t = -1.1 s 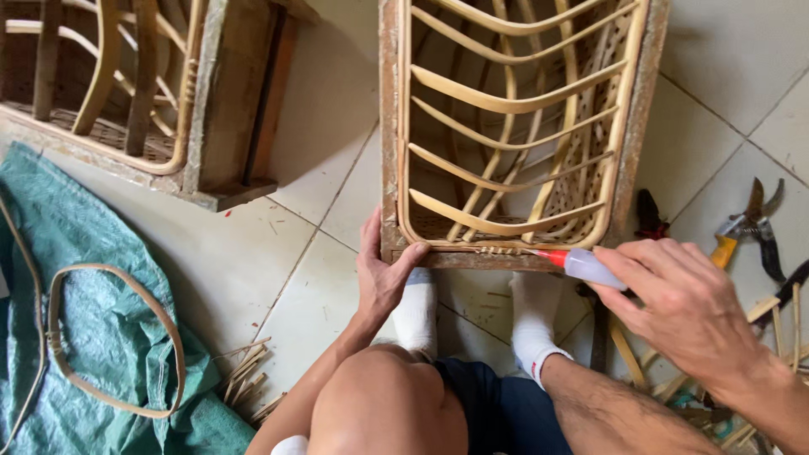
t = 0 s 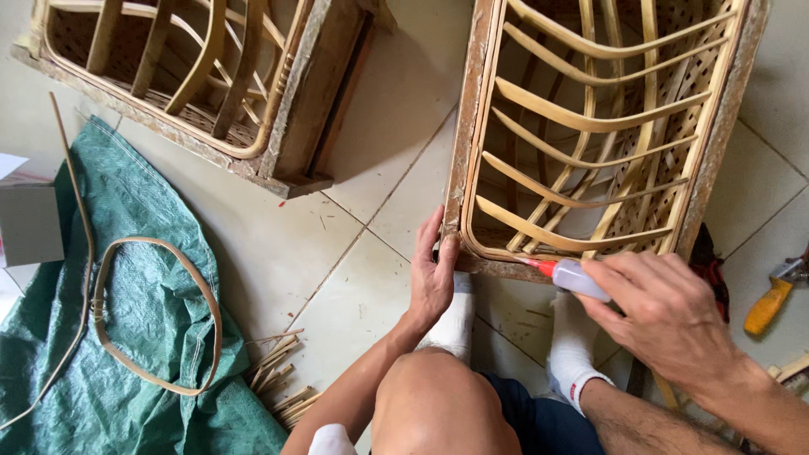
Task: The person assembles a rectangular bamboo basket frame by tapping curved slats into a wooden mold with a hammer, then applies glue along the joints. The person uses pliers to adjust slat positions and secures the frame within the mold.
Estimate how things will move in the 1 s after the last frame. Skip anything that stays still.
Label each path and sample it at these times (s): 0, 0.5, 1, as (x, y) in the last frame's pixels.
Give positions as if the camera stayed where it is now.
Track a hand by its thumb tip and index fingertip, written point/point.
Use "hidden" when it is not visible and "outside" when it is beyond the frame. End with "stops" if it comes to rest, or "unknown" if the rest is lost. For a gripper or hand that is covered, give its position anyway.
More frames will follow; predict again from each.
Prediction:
small glue bottle with red nozzle: (580, 279) (713, 264) hidden
left hand: (454, 238)/(443, 207) (457, 242)/(443, 209) (452, 218)/(442, 196)
right hand: (586, 304)/(590, 262) (705, 288)/(722, 257) unknown

